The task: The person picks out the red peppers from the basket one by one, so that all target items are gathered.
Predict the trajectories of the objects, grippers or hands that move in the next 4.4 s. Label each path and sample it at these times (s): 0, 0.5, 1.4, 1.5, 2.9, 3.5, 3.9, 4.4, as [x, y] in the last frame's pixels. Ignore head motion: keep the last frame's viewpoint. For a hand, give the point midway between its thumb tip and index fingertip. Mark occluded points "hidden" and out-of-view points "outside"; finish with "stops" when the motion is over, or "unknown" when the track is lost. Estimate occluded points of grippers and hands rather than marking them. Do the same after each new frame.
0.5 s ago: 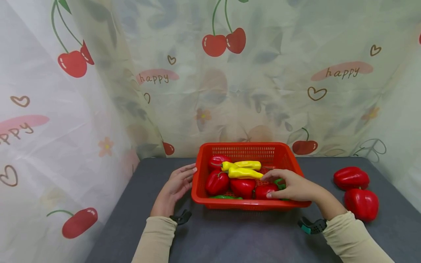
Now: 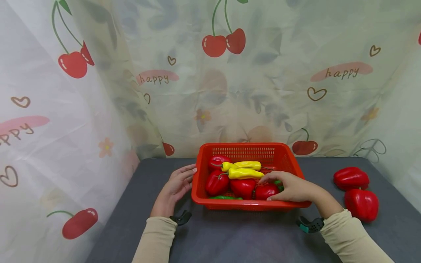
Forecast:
red bell pepper: [266, 192] [266, 192] [266, 192] [266, 192] [266, 184] [276, 167] [284, 161] [299, 153]
right hand: [262, 189] [262, 190] [263, 190] [263, 190] [267, 177] [279, 162] [287, 155] [301, 147]

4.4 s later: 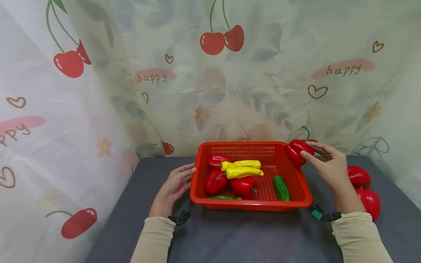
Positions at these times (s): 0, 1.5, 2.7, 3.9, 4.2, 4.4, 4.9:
red bell pepper: [299, 153] [307, 160] stops
right hand: [301, 146] [305, 155] [302, 161] [307, 157] [308, 153] [311, 150] [312, 142]

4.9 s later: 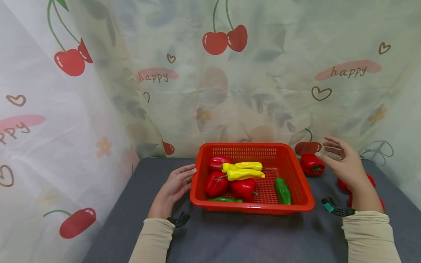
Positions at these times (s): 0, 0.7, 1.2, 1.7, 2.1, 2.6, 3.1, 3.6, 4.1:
right hand: [315, 144] [288, 149] [267, 153] [250, 173] [245, 179] stops

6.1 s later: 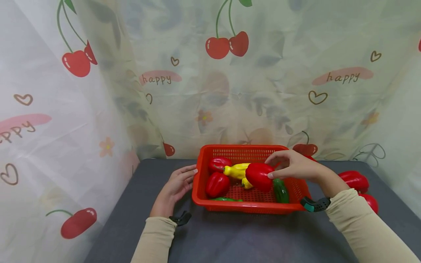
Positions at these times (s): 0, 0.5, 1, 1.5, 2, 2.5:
large red bell pepper: [260, 177] [270, 174] [286, 168] [302, 171] [319, 176] [338, 184]
right hand: [266, 169] [276, 167] [292, 163] [311, 166] [328, 172] [347, 181]

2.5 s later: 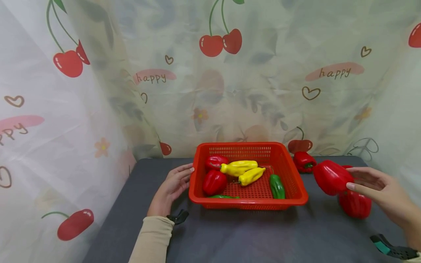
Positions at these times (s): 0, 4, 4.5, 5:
large red bell pepper: [333, 178] hidden [386, 203] [386, 203]

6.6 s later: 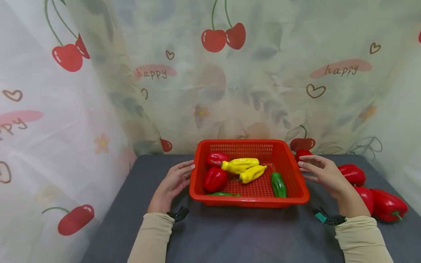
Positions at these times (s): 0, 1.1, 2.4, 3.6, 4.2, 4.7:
left hand: [196, 162] [195, 162] [195, 162] [192, 158] [196, 157] [211, 161]

